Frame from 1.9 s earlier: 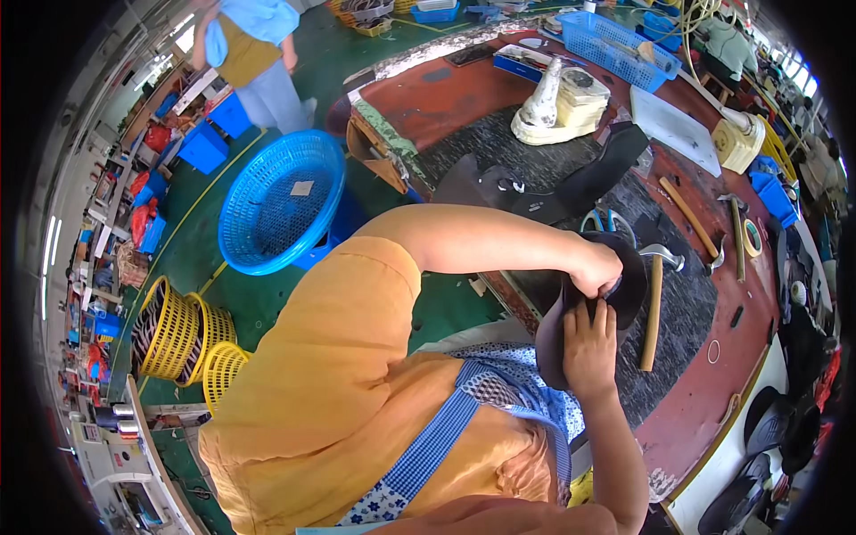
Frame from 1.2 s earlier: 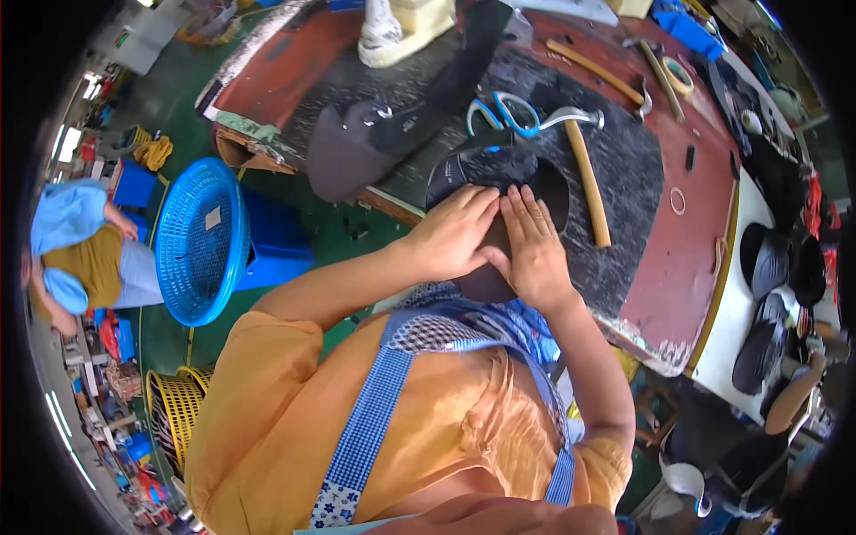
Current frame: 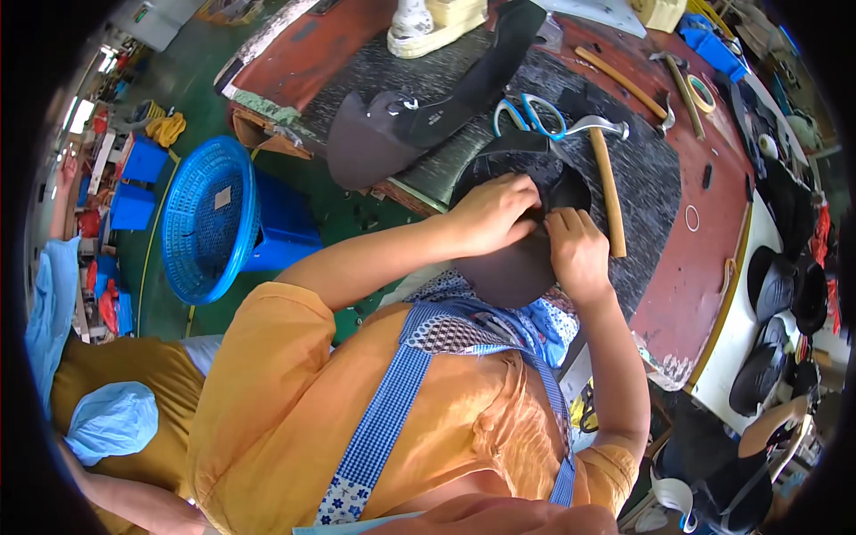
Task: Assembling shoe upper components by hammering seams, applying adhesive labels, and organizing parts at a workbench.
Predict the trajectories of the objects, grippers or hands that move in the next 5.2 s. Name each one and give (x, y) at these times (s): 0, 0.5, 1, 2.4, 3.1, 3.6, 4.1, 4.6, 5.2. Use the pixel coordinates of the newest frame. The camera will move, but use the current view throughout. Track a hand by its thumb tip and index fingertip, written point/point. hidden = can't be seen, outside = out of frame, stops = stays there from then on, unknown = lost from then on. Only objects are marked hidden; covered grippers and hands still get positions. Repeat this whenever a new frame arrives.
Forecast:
black shoe upper with closed heel: (518, 218) (518, 217) (658, 215) (749, 210) stops
black shoe upper with long open side panel: (412, 123) (412, 123) (412, 123) (412, 123) (412, 123) (412, 123) (412, 123) (412, 123) (426, 150)
cobbler's hammer with shiny head and wooden handle: (606, 177) (606, 177) (606, 177) (606, 177) (606, 177) (606, 177) (606, 177) (574, 137) (582, 134)
left hand: (527, 225)/(532, 207) (519, 269)/(546, 213) (488, 273)/(498, 254) (564, 113)/(561, 94) (430, 124)/(430, 115) (416, 232)/(417, 224) (346, 234)/(352, 233) (288, 114)/(299, 100) (354, 100)/(364, 91)
right hand: (554, 233)/(552, 215) (574, 262)/(575, 244) (768, 280)/(772, 272) (757, 207)/(769, 202) (759, 223)/(764, 208) unknown

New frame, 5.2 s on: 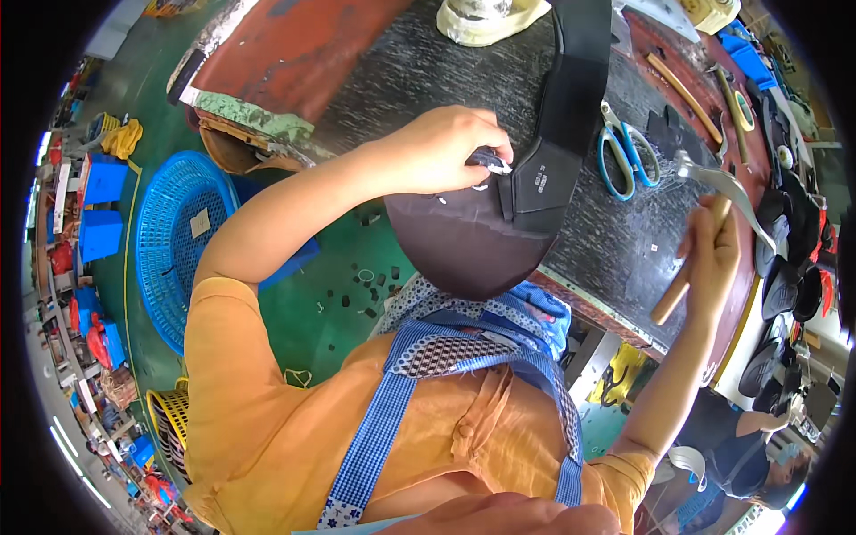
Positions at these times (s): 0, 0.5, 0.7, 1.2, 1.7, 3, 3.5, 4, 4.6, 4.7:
black shoe upper with long open side panel: (511, 194) (512, 210) (512, 209) (510, 209) (508, 206) (510, 207) (506, 207) (508, 205) (504, 214) (505, 215)
cobbler's hammer with shiny head and wooden handle: (713, 221) (569, 208) (572, 209) (572, 189) (577, 177) (571, 148) (556, 183) (555, 175) (560, 206) (559, 207)
left hand: (485, 167)/(506, 153) (473, 137)/(484, 122) (473, 135)/(477, 127) (467, 131)/(476, 121) (458, 127)/(466, 120) (437, 138)/(442, 127) (439, 138)/(443, 126) (439, 140)/(446, 130) (451, 138)/(455, 131) (454, 136)/(454, 130)
right hand: (705, 207)/(701, 197) (536, 178)/(534, 166) (534, 164)/(532, 150) (533, 138)/(529, 126) (523, 135)/(524, 128) (505, 112)/(498, 101) (502, 146)/(496, 133) (502, 141)/(498, 131) (516, 173)/(517, 167) (526, 180)/(521, 167)

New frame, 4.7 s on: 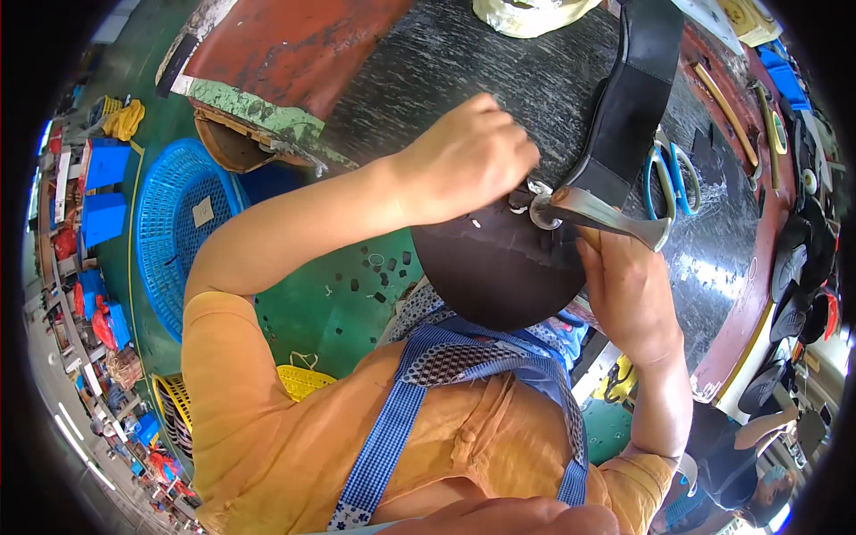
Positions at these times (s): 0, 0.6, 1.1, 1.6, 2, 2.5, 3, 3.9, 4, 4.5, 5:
black shoe upper with long open side panel: (535, 230) (538, 227) (535, 215) (523, 214) (517, 214) (520, 223) (510, 236) (509, 251) (507, 253) (535, 277) (559, 304)
cobbler's hammer with shiny head and wooden handle: (591, 221) (603, 220) (594, 144) (540, 147) (551, 150) (568, 148) (525, 212) (521, 223) (520, 234) (705, 254) (748, 337)
left hand: (505, 173)/(506, 166) (505, 183)/(505, 169) (490, 189)/(490, 169) (476, 190)/(470, 166) (466, 193)/(450, 170) (458, 211)/(441, 187) (447, 209)/(443, 196) (452, 234)/(443, 226) (450, 238)/(440, 228) (462, 292)/(467, 263) (321, 320)/(306, 283)
right hand: (592, 249)/(587, 231) (597, 245)/(598, 233) (589, 178)/(571, 147) (559, 171)/(548, 154) (541, 175)/(531, 163) (549, 171)/(553, 164) (515, 223)/(519, 213) (524, 226)/(517, 217) (515, 237)/(513, 232) (687, 262)/(690, 247) (752, 337)/(768, 328)

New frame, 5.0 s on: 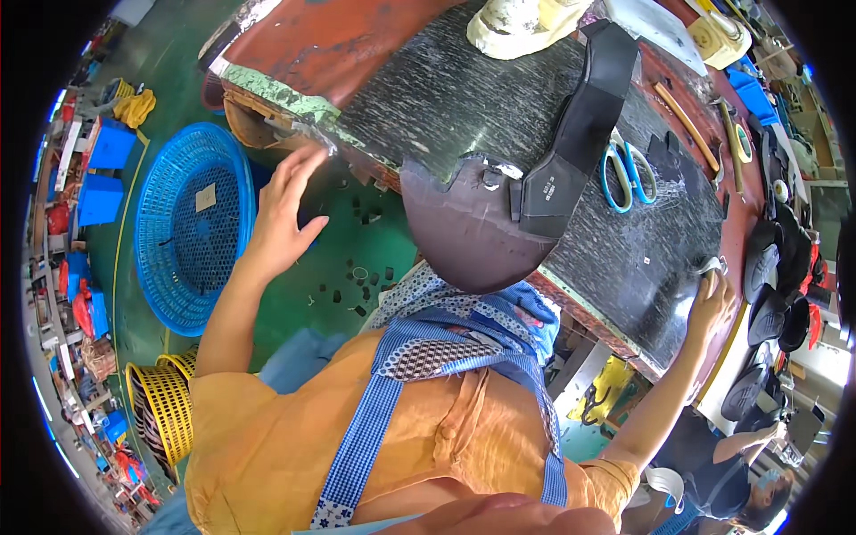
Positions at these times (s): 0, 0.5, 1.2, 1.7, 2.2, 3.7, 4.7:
black shoe upper with long open side panel: (519, 203) (500, 215) (591, 239) (580, 238) (578, 232) (456, 220) (532, 209)
cobbler's hammer with shiny head and wooden handle: (710, 284) (703, 306) stops
left hand: (332, 211)/(333, 168) (456, 262)/(467, 196) (599, 210)/(590, 202) (600, 197)/(592, 192) (596, 184)/(599, 180) (421, 226)/(425, 200) (536, 182)/(528, 175)
right hand: (713, 281)/(727, 270) (445, 293)/(515, 201) (642, 286)/(631, 252) (613, 282)/(599, 248) (609, 280)/(596, 245) (449, 294)/(456, 240) (542, 242)/(542, 204)

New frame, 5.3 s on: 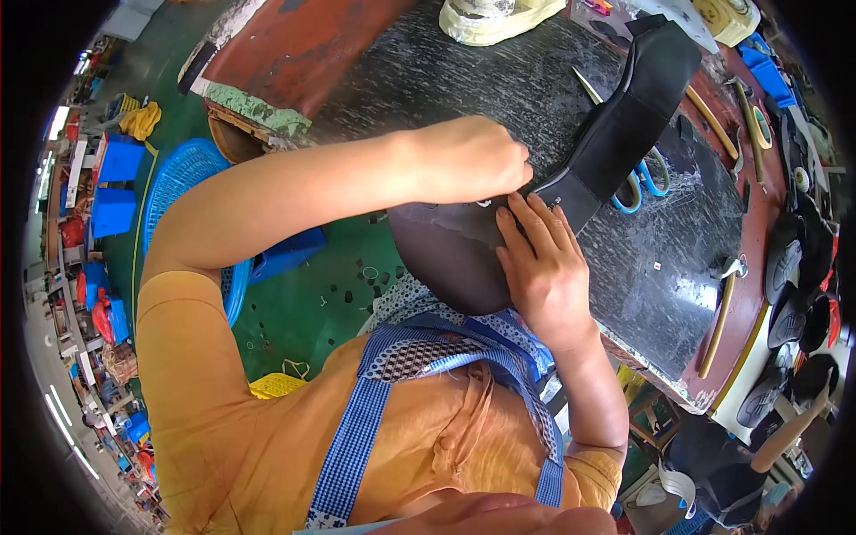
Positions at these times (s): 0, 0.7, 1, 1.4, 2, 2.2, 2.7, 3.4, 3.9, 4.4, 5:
black shoe upper with long open side panel: (508, 207) (520, 219) (519, 224) (518, 226) (525, 227) (527, 228) (521, 227) (516, 217) (505, 214) (521, 237) (517, 190)
cobbler's hammer with shiny head and wooden handle: (722, 310) (722, 310) (727, 285) (719, 248) (583, 191) (577, 192) (560, 193) (730, 274) (724, 312) stops
left hand: (504, 182)/(498, 174) (456, 186)/(468, 164) (456, 184)/(464, 172) (447, 177)/(465, 163) (434, 165)/(441, 154) (439, 169)/(439, 156) (432, 188)/(432, 164) (445, 218)/(451, 208) (322, 269)/(331, 223) (305, 395)/(300, 388) (254, 384)/(250, 376)
right hand: (512, 254)/(506, 211) (529, 233)/(536, 189) (717, 290)/(733, 270) (674, 224)/(675, 212) (503, 166)/(506, 159) (497, 175)/(498, 165) (504, 174)/(503, 158) (726, 263)/(737, 250) (490, 229)/(489, 208) (385, 332)/(385, 325) (275, 362)/(263, 342)

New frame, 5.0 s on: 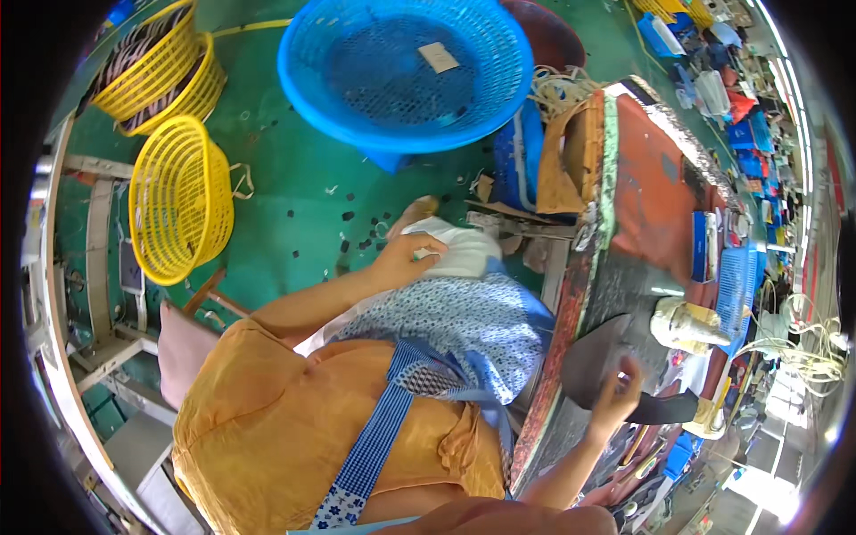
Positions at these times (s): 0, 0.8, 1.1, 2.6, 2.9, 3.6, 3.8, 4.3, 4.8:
black shoe upper with long open side panel: (615, 374) hidden hidden (638, 383) stops
small adhesive strip with white backing: hidden (555, 76) (554, 52) (660, 21) (767, 215) outside outside outside (693, 490)
left hand: (440, 261)/(449, 251) (554, 84)/(549, 80) (562, 67)/(562, 60) (658, 24)/(659, 30) (765, 206)/(754, 215) outside outside outside (698, 487)/(706, 477)
right hand: (614, 369)/(629, 359) (634, 153)/(641, 148) (630, 156)/(631, 148) (693, 198)/(700, 191) (773, 240)/(762, 218) outside outside outside (694, 503)/(697, 483)

